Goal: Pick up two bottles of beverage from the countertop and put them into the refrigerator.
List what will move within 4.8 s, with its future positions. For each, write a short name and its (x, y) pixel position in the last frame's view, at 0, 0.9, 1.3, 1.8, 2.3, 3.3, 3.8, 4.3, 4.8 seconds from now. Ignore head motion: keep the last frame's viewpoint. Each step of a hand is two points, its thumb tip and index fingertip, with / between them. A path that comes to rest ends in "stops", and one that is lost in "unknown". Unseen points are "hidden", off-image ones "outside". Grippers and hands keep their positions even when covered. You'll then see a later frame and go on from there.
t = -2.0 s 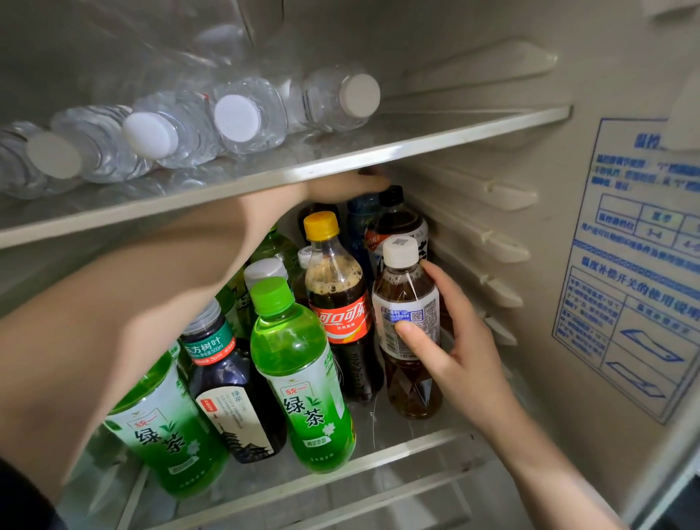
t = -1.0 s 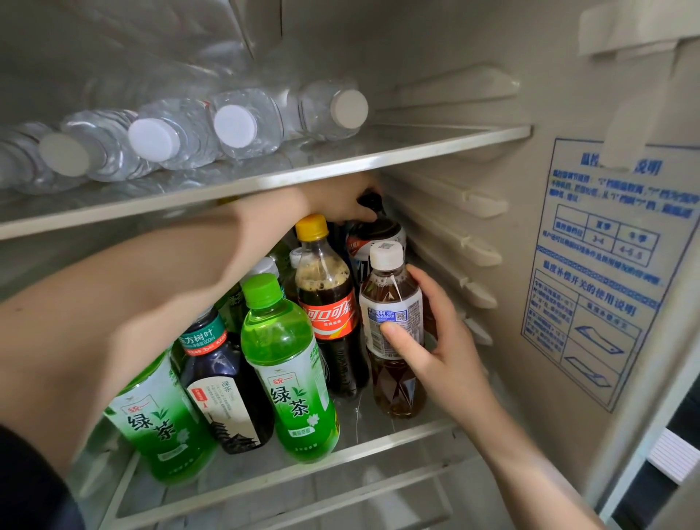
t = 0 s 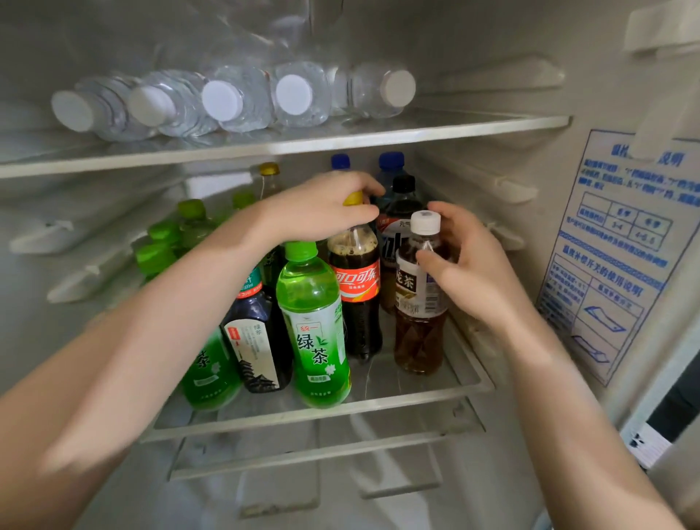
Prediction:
oolong tea bottle with white cap: (421, 295) (432, 306) (436, 309) (436, 297) stops
green tea bottle with green cap and white-green label: (208, 366) (208, 366) (208, 366) (208, 366) (208, 366) (208, 366) (208, 366) (190, 339) (198, 338)
left hand: (375, 206)/(387, 186) (366, 174)/(374, 167) (302, 181)/(313, 173) (211, 228)/(210, 210) (219, 211)/(221, 201) (243, 203)/(259, 195) (174, 203)/(188, 201) (168, 215)/(184, 217) (175, 230)/(189, 230)
right hand: (416, 253)/(422, 200) (405, 265)/(430, 200) (410, 266)/(434, 204) (386, 250)/(412, 203) (284, 276)/(290, 230) (293, 277)/(302, 229) (284, 278)/(294, 232) (209, 269)/(199, 228) (237, 275)/(219, 246)

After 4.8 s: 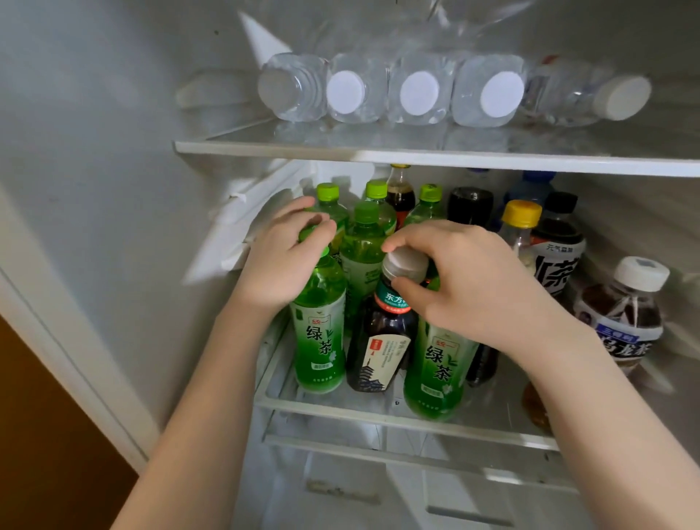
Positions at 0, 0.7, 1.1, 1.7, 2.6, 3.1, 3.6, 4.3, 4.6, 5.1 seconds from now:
oolong tea bottle with white cap: (612, 337) (612, 337) (612, 337) (612, 337) (612, 337) (612, 337) (612, 337) (612, 337) (612, 337) (606, 350)
green tea bottle with lime cap and pale label: (429, 210) (429, 210) (429, 210) (429, 216) (426, 205) (433, 201) (444, 225) (431, 259) (464, 287) (618, 292)
green tea bottle with green cap and white-green label: (318, 322) (298, 325) (320, 323) stops
dark tea bottle with grey cap and teal neck band: (386, 325) (376, 322) (371, 340) stops
left hand: (329, 218)/(334, 218) (278, 236)/(292, 255) (331, 232)/(331, 221) (438, 193)/(427, 201) (432, 217)/(415, 163) (424, 221)/(377, 175) (427, 274)/(356, 235) (401, 322)/(326, 284) (433, 333)/(352, 264) (578, 330)/(558, 215)
right hand: (396, 279)/(380, 245) (384, 261)/(367, 233) (482, 298)/(483, 267) (441, 331)/(476, 284) (442, 334)/(480, 290) (442, 333)/(480, 288) (440, 334)/(481, 283) (445, 343)/(490, 280) (451, 347)/(495, 283) (573, 335)/(663, 304)

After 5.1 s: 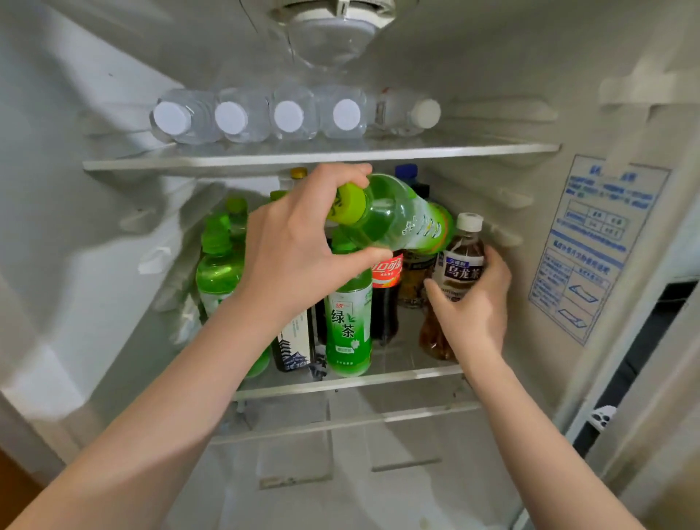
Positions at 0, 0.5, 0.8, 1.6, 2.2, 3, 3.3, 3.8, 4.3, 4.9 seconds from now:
oolong tea bottle with white cap: (455, 284) (467, 299) (473, 301) (459, 290) (452, 287) (454, 285) (456, 285) (456, 286) (448, 277) (448, 277)
green tea bottle with lime cap and pale label: (399, 216) (435, 238) (440, 259) (430, 259) (428, 244) (433, 239) stops
left hand: (396, 250)/(364, 179) (442, 259)/(434, 191) (452, 260)/(444, 205) (446, 240)/(437, 210) (444, 229)/(436, 218) (448, 209)/(446, 211) (436, 189)/(435, 190) (386, 177)/(369, 195) (348, 189)/(355, 197) (358, 228)/(356, 220)
right hand: (433, 278)/(481, 245) (458, 310)/(501, 274) (468, 315)/(508, 281) (456, 296)/(485, 255) (448, 294)/(480, 251) (436, 300)/(476, 249) (437, 299)/(481, 248) (437, 299)/(480, 247) (434, 253)/(448, 223) (375, 206)/(371, 183)

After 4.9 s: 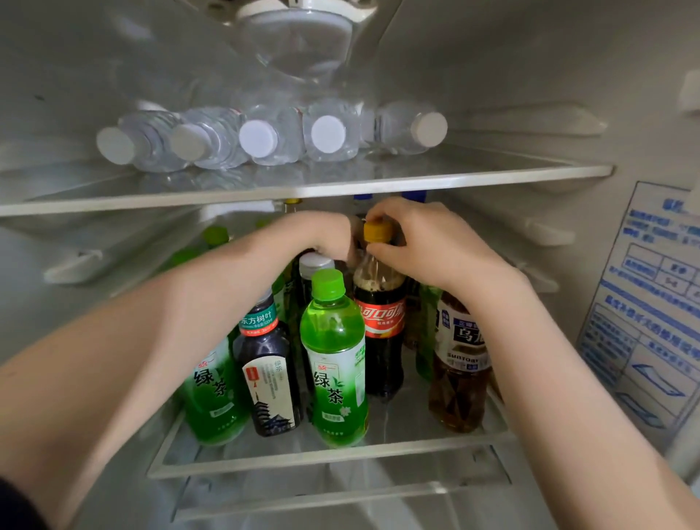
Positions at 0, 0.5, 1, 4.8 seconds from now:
cola bottle with yellow cap and red lettered label: (381, 314) (379, 315) (370, 272) (370, 272)
cola bottle with yellow cap and red picture label: (291, 208) (291, 208) (291, 208) (320, 244)
left hand: (355, 262)/(349, 255) (311, 259)/(310, 263) (358, 218)/(382, 217) (312, 224)/(308, 211)
right hand: (368, 241)/(365, 213) (363, 240)/(363, 214) (399, 233)/(395, 210) (455, 253)/(440, 257)

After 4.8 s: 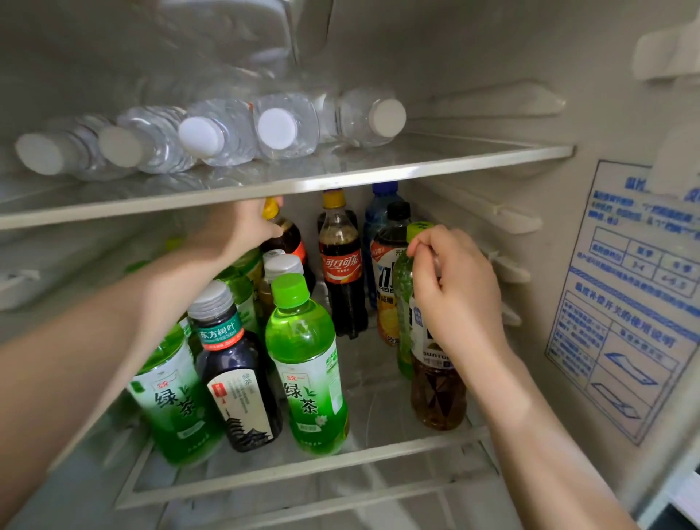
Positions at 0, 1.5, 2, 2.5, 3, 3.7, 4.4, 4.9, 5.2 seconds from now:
cola bottle with yellow cap and red picture label: (287, 246) (198, 288) (273, 303) (371, 371) (354, 326) (345, 298) (347, 292) stops
left hand: (280, 225)/(274, 212) (193, 291)/(160, 268) (292, 239)/(258, 191) (398, 256)/(384, 213) (363, 248)/(370, 213) (344, 275)/(345, 213) (347, 260)/(347, 217) (337, 191)/(334, 193) (333, 230)/(336, 225)

